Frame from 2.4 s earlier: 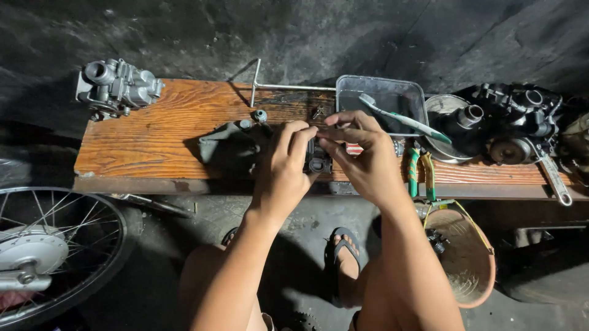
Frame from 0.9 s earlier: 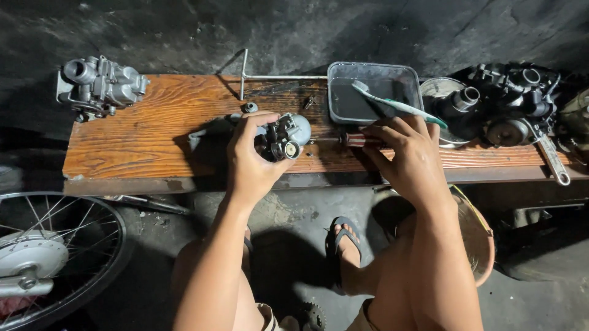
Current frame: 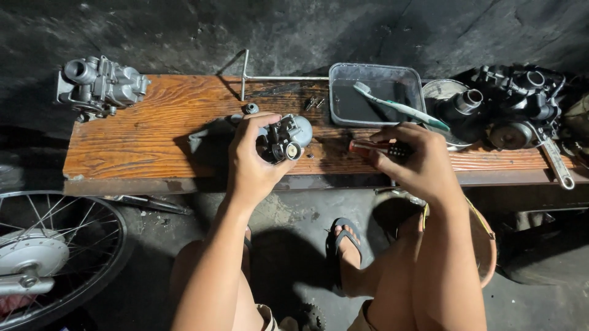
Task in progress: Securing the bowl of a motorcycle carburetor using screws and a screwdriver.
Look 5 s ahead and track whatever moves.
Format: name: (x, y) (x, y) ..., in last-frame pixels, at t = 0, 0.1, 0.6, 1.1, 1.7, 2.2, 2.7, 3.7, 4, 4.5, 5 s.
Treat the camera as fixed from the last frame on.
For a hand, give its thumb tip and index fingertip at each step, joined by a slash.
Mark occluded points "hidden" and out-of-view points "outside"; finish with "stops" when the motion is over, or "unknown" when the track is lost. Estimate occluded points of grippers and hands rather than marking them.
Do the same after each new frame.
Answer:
small carburetor with grey bowl: (285, 138) (285, 137) (287, 137) (290, 136) (300, 130) stops
screwdriver with stars-and-stripes handle: (379, 148) (381, 143) (396, 133) (389, 133) (389, 135) (387, 139) (388, 137) (387, 141) stops
left hand: (293, 154)/(278, 122) (292, 154)/(279, 123) (295, 152)/(280, 121) (298, 151)/(283, 119) (305, 151)/(299, 114) stops
right hand: (374, 156)/(373, 141) (375, 151)/(382, 129) (401, 126)/(420, 114) (391, 127)/(407, 116) (410, 133)/(403, 116) (424, 133)/(411, 114) (423, 136)/(403, 115) (402, 144)/(404, 128) (404, 144)/(403, 120) (405, 143)/(404, 130) (397, 136)/(396, 126)

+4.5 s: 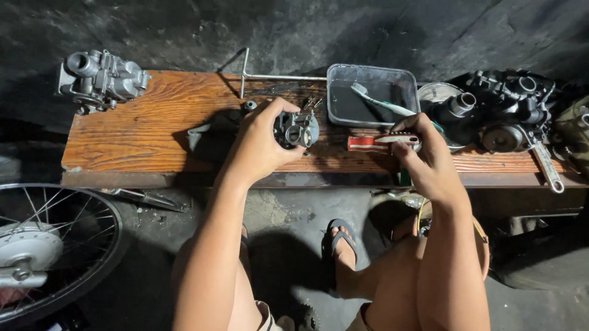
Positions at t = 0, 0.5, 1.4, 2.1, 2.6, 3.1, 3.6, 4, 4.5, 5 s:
screwdriver with stars-and-stripes handle: (380, 143) (378, 139) (380, 135) (378, 138) (374, 139) (379, 139) (360, 130) stops
right hand: (399, 143)/(398, 130) (391, 135)/(391, 126) (379, 144)/(391, 118) (385, 136)/(394, 117) (386, 133)/(384, 120) (382, 149)/(391, 128) (354, 147)/(353, 140) (311, 152)/(313, 147) stops

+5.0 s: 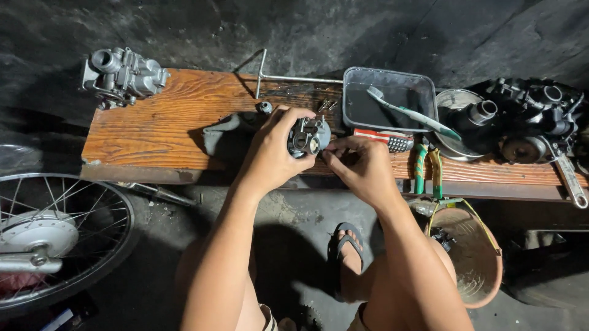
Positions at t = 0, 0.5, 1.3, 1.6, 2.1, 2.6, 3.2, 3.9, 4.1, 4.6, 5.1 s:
left hand: (311, 157)/(313, 117) (309, 157)/(312, 117) (314, 161)/(308, 112) (312, 160)/(307, 119) (314, 158)/(309, 120) (309, 160)/(317, 116) (312, 157)/(316, 115) (316, 155)/(317, 101) (318, 156)/(319, 110) (316, 151)/(310, 114) (315, 152)/(314, 116)
right hand: (324, 155)/(326, 148) (348, 156)/(349, 149) (306, 118)/(316, 113) (310, 119)/(322, 112) (316, 120)/(320, 112) (368, 158)/(366, 154) (320, 151)/(317, 122) (326, 150)/(331, 127) (325, 153)/(329, 131) (383, 165)/(378, 153) (368, 159)/(367, 151)

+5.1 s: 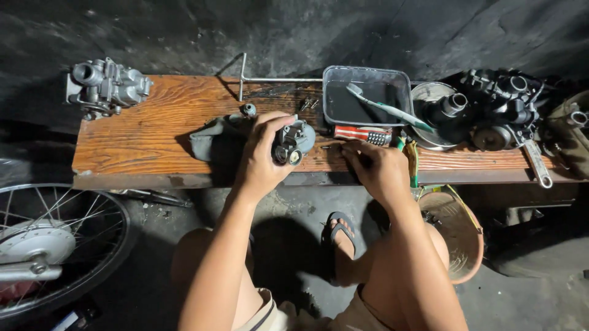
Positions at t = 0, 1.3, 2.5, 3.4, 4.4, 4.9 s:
screwdriver with stars-and-stripes handle: (361, 135) (361, 135) (361, 135) (361, 135) (385, 157) (380, 159)
small metal screw: (327, 147) (294, 124) (311, 141) hidden hidden hidden
left hand: (297, 152)/(294, 119) (294, 159)/(292, 133) (300, 145)/(286, 115) (302, 146)/(287, 115) (304, 146)/(290, 116) (306, 146)/(292, 117)
right hand: (349, 154)/(348, 147) (294, 131)/(308, 123) (309, 145)/(311, 144) (358, 142)/(358, 135) (392, 157)/(400, 148) (385, 158)/(393, 152)

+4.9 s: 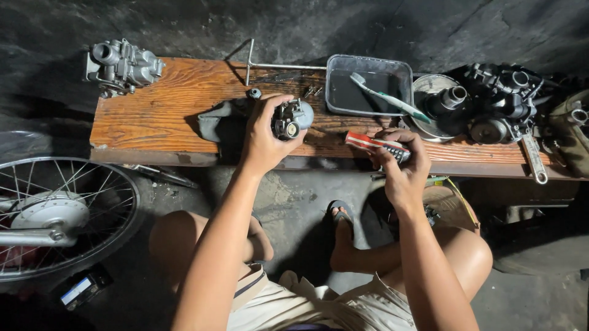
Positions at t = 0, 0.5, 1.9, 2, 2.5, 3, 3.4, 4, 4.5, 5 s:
small carburetor with grey bowl: (292, 118) (291, 119) (306, 117) stops
screwdriver with stars-and-stripes handle: (375, 146) (370, 149) (375, 140) (374, 141) (372, 138) (370, 142) (371, 142) (368, 139) stops
left hand: (306, 131)/(294, 103) (306, 133)/(293, 104) (303, 138)/(308, 102) stops
right hand: (380, 146)/(388, 140) (374, 148)/(386, 142) (390, 147)/(397, 128) (395, 131)/(392, 140) (390, 144)/(392, 129) (385, 135)/(384, 143) (393, 126)/(390, 142) (370, 146)/(369, 129) (356, 156)/(365, 133) (357, 151)/(363, 130)

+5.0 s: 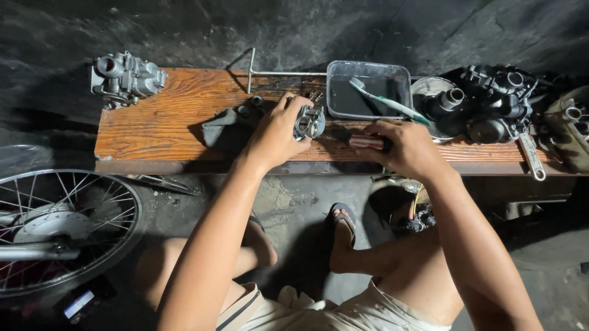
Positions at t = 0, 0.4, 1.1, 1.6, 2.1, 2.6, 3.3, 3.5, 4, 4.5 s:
small carburetor with grey bowl: (309, 122) (309, 123) (308, 121) (308, 123) (307, 123) (307, 123) (308, 124) (312, 127) (318, 132) (319, 134)
screwdriver with stars-and-stripes handle: (374, 143) (373, 142) (373, 144) (379, 140) (379, 123) (375, 122) (377, 114) (383, 122) (390, 128) (386, 139)
left hand: (304, 142)/(310, 108) (305, 142)/(311, 109) (304, 141)/(309, 108) (306, 141)/(309, 108) (305, 142)/(309, 107) (304, 141)/(307, 106) (304, 143)/(309, 107) (307, 143)/(313, 112) (310, 146)/(320, 117) (312, 148)/(323, 120)
right hand: (362, 156)/(367, 135) (360, 154)/(363, 136) (369, 158)/(361, 130) (376, 146)/(386, 131) (382, 119)/(392, 114) (377, 119)/(388, 114) (379, 117)/(388, 105) (397, 115)/(395, 113) (409, 133)/(409, 122) (414, 130)/(403, 153)

